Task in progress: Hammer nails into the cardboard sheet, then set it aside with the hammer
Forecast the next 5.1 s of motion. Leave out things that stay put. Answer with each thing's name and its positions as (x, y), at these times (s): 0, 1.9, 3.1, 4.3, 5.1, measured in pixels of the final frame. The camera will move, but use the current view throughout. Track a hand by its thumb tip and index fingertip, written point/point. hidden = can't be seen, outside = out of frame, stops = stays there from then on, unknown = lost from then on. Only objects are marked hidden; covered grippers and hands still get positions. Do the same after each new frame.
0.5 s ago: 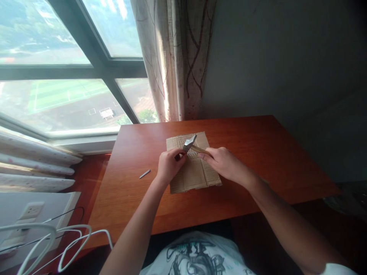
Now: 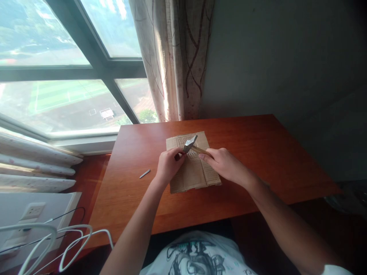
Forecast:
hammer with wooden handle: (201, 150) (236, 140) (249, 151) (252, 150) (253, 150)
steel nail: (144, 173) (144, 173) (148, 170) (176, 151) (183, 153)
left hand: (183, 155)/(185, 156) (182, 156)/(185, 153) (147, 170)/(147, 172) (177, 155)/(175, 153) (181, 154)/(181, 153)
right hand: (200, 155)/(209, 164) (225, 139)/(230, 151) (237, 147)/(239, 161) (239, 146)/(242, 160) (240, 146)/(242, 160)

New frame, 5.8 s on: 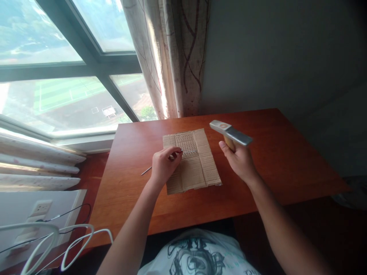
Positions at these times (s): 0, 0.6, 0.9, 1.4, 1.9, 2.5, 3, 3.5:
hammer with wooden handle: (231, 143) (200, 149) (197, 149) (197, 149) (198, 149) (195, 153) (197, 151) (241, 139)
left hand: (180, 154)/(181, 153) (180, 154)/(181, 154) (180, 154)/(181, 154) (180, 155)/(181, 154) (180, 156)/(181, 153) (180, 158)/(178, 146) (180, 158)/(180, 149) (148, 160)/(148, 156)
right hand: (220, 145)/(230, 156) (197, 152)/(211, 162) (195, 154)/(210, 165) (195, 154)/(206, 165) (196, 152)/(209, 163) (194, 156)/(204, 165) (196, 155)/(206, 164) (229, 139)/(235, 152)

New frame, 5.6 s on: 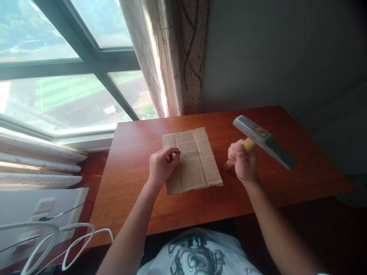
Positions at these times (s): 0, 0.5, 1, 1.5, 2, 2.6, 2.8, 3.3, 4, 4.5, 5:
hammer with wooden handle: (249, 144) (198, 149) (195, 147) (193, 151) (196, 148) (193, 153) (193, 154) (197, 151) (232, 152) (221, 151) (220, 152)
left hand: (178, 154)/(179, 154) (178, 155)/(179, 154) (179, 155)/(179, 154) (178, 155)/(179, 155) (178, 161)/(177, 152) (179, 161)/(177, 150) (179, 161)/(177, 150) (179, 161)/(177, 150) (157, 159)/(158, 159) (158, 163)/(160, 159) (162, 159)/(167, 156)
right hand: (238, 144)/(238, 156) (197, 151)/(211, 163) (192, 150)/(207, 162) (190, 153)/(207, 165) (194, 150)/(209, 163) (190, 154)/(204, 165) (190, 155)/(204, 166) (194, 153)/(206, 165) (225, 143)/(226, 144) (214, 141)/(217, 142) (217, 138)/(216, 140)

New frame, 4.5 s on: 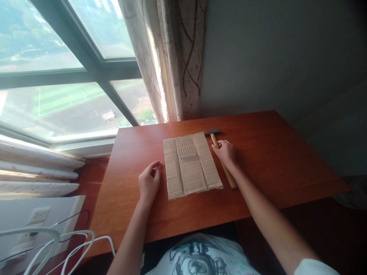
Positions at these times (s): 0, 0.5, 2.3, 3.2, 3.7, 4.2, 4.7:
brown cardboard sheet: (192, 165) (192, 165) (238, 138) stops
left hand: (160, 168)/(161, 164) (163, 163)/(168, 161) (231, 142)/(227, 139) (190, 165)/(192, 169) (190, 181)/(194, 181) (191, 179)/(194, 181) (191, 178)/(194, 180)
right hand: (214, 145)/(216, 146) (216, 143)/(215, 144) (251, 136)/(244, 137) (230, 169)/(225, 176) (185, 173)/(177, 173) stops

